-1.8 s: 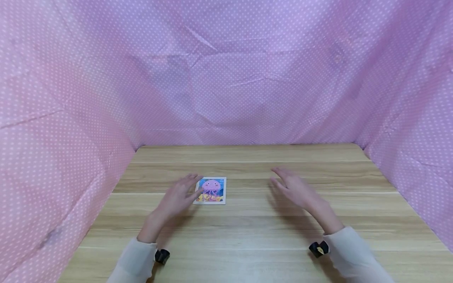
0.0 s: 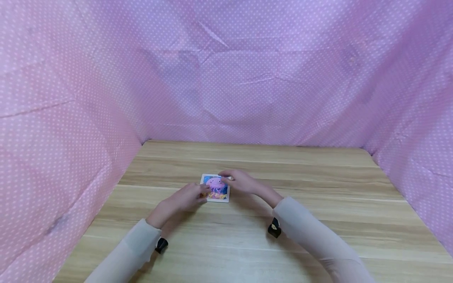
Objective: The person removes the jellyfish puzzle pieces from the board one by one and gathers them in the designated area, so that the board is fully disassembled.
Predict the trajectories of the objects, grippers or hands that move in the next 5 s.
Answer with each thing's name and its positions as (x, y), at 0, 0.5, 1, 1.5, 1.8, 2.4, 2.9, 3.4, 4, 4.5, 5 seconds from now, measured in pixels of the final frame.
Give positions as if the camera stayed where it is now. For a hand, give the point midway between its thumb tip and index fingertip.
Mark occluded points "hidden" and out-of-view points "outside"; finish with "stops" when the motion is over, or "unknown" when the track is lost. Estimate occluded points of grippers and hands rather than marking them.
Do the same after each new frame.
blue corner puzzle piece with pink patch: (208, 180) (208, 180) (208, 180) (207, 179) (207, 179) (208, 178) (211, 176) (223, 174) (237, 174) (242, 178) (242, 179)
right hand: (217, 178) (209, 178) (205, 178) (203, 179) (204, 179) (205, 178) (208, 174) (220, 171) (236, 172) (242, 176) (241, 178)

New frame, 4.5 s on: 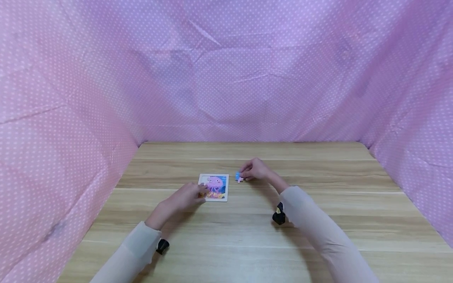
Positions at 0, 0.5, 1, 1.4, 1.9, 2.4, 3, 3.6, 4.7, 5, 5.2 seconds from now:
right hand: (239, 175) (239, 177) (238, 176) (233, 175) (223, 176) (213, 178) (208, 180) (207, 180) stops

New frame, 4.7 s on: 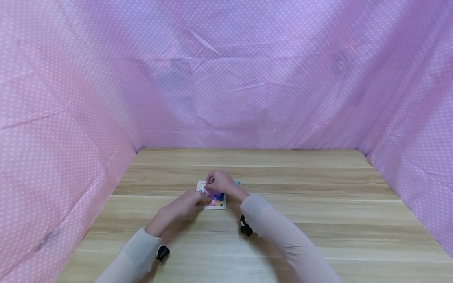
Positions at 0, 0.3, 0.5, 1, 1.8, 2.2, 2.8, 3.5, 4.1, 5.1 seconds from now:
pink jellyfish head puzzle piece: (212, 187) (211, 187) (211, 187) (211, 185) (211, 184) (212, 183) (219, 178) (235, 176) (247, 182) (251, 186)
right hand: (203, 188) (203, 187) (203, 187) (204, 188) (207, 188) (207, 184) (215, 178) (233, 177) (246, 181) (250, 185)

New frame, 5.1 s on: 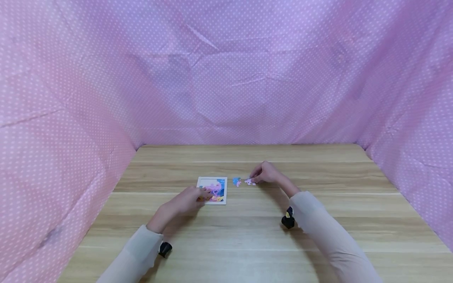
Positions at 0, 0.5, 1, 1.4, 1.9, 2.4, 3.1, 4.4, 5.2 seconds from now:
right hand: (250, 181) (248, 174) (237, 175) (228, 178) (219, 181) (216, 183) (215, 183) (215, 181) (219, 179)

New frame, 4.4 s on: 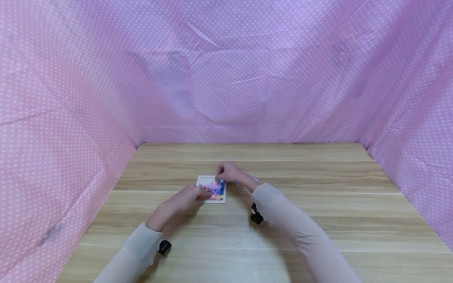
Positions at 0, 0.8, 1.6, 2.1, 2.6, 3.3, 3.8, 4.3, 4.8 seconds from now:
blue and pink corner puzzle piece: (221, 181) (222, 178) (241, 174) (255, 174) (265, 178) stops
right hand: (214, 180) (218, 178) (240, 171) (253, 171) (264, 176) (265, 178) (265, 173) (248, 172) (235, 176)

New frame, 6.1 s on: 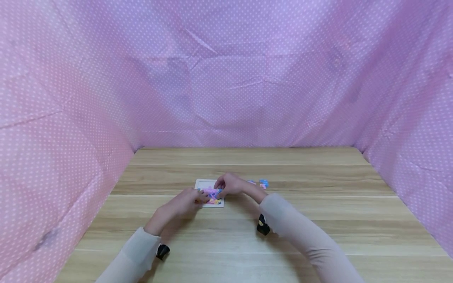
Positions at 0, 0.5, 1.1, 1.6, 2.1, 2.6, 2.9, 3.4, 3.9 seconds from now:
pink and dark blue edge puzzle piece: (218, 192) (218, 191) (218, 190) (222, 189) (232, 186) (240, 188) (246, 188) (258, 192) (265, 195)
right hand: (214, 195) (214, 195) (215, 192) (220, 188) (230, 186) (240, 187) (246, 187) (259, 191) (266, 194)

